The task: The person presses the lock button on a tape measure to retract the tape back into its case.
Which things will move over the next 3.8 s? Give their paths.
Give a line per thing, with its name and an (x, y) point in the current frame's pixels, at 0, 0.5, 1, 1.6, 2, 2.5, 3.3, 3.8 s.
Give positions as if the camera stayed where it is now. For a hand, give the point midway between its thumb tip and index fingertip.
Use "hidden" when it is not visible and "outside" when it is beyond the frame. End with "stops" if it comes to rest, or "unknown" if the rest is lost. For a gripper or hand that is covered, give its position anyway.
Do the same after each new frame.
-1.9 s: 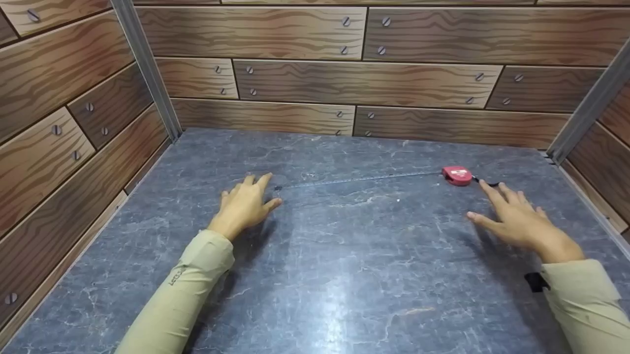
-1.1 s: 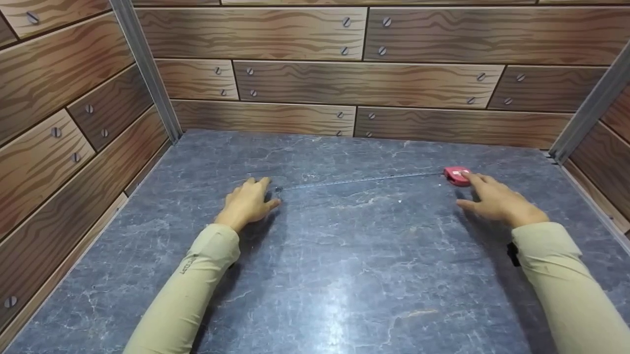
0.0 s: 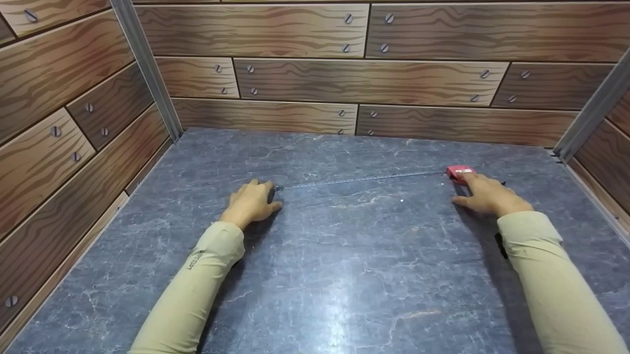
red tape measure: (461, 174) (461, 173) (460, 174) (459, 183) (460, 197) (468, 217) (473, 230) (475, 235)
left hand: (287, 201) (288, 202) (289, 199) (285, 201) (279, 202) (274, 205) (272, 211) (263, 213)
right hand: (462, 191) (462, 190) (461, 191) (463, 196) (464, 210) (470, 232) (467, 240) (469, 245)

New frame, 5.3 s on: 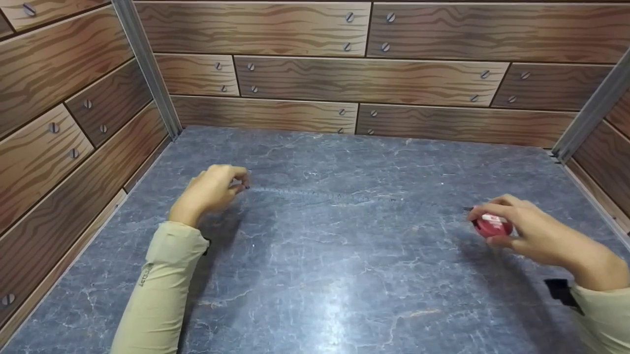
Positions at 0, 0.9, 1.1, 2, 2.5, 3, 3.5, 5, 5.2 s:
red tape measure: (492, 224) (498, 222) (498, 219) (490, 217) (487, 219) (485, 220) (484, 220) (479, 220) (478, 220)
left hand: (256, 192) (251, 185) (253, 185) (256, 187) (259, 189) (261, 190) (264, 192) (271, 195) (272, 195)

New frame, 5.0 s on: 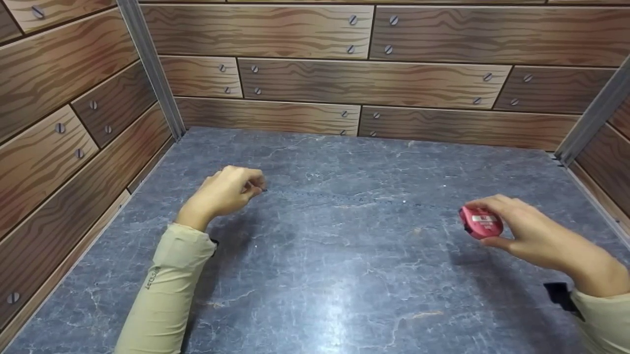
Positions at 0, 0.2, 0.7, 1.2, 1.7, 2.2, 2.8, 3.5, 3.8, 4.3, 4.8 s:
red tape measure: (481, 222) (480, 222) (480, 222) (478, 223) (477, 223) (476, 224) (475, 225) (473, 226) stops
left hand: (274, 196) (275, 196) (277, 198) (279, 199) (281, 200) (282, 201) (286, 202) (288, 206) (290, 206) stops
right hand: (478, 228) (477, 228) (475, 228) (474, 229) (473, 230) (472, 231) (471, 232) stops

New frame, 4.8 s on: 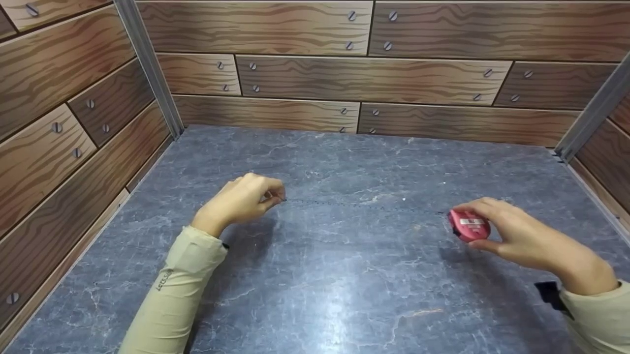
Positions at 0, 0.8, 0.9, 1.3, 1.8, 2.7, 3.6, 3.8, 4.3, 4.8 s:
red tape measure: (470, 225) (467, 226) (467, 226) (465, 227) (463, 227) (456, 223) (446, 222) stops
left hand: (292, 207) (294, 207) (294, 207) (296, 208) (297, 208) (301, 209) (306, 209) (306, 209) (308, 210) (312, 210)
right hand: (466, 231) (464, 231) (463, 231) (461, 233) (460, 233) (453, 229) (443, 228) stops

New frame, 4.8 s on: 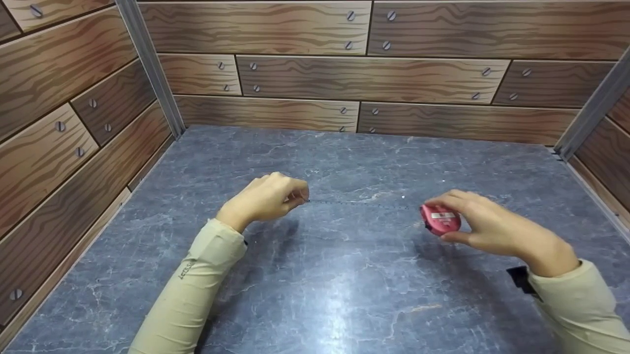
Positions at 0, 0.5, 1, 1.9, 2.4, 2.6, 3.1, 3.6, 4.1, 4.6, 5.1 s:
red tape measure: (441, 219) (439, 218) (437, 219) (433, 219) (431, 220) (430, 219) (428, 220) (427, 220) (426, 221) stops
left hand: (312, 207) (316, 207) (318, 208) (321, 208) (325, 208) (326, 208) (327, 211) (329, 210) (331, 210) stops
right hand: (438, 227) (436, 227) (434, 226) (430, 227) (428, 228) (427, 228) (425, 228) (424, 228) stops

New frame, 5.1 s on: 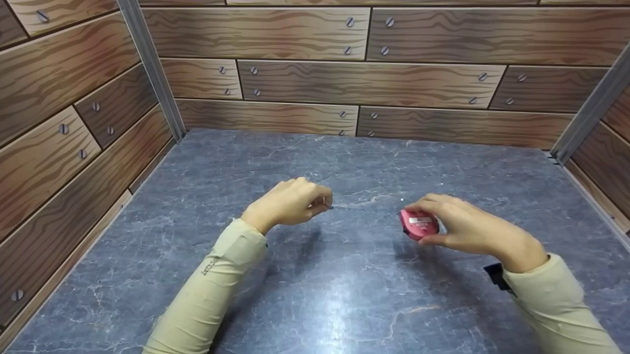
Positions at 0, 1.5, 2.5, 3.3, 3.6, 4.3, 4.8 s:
red tape measure: (419, 224) (411, 227) (404, 228) (400, 229) (398, 230) (393, 231) (391, 233)
left hand: (334, 213) (339, 216) (347, 218) (352, 220) stops
right hand: (418, 231) (411, 234) (405, 234) (401, 236) (399, 236) (395, 238) (392, 239)

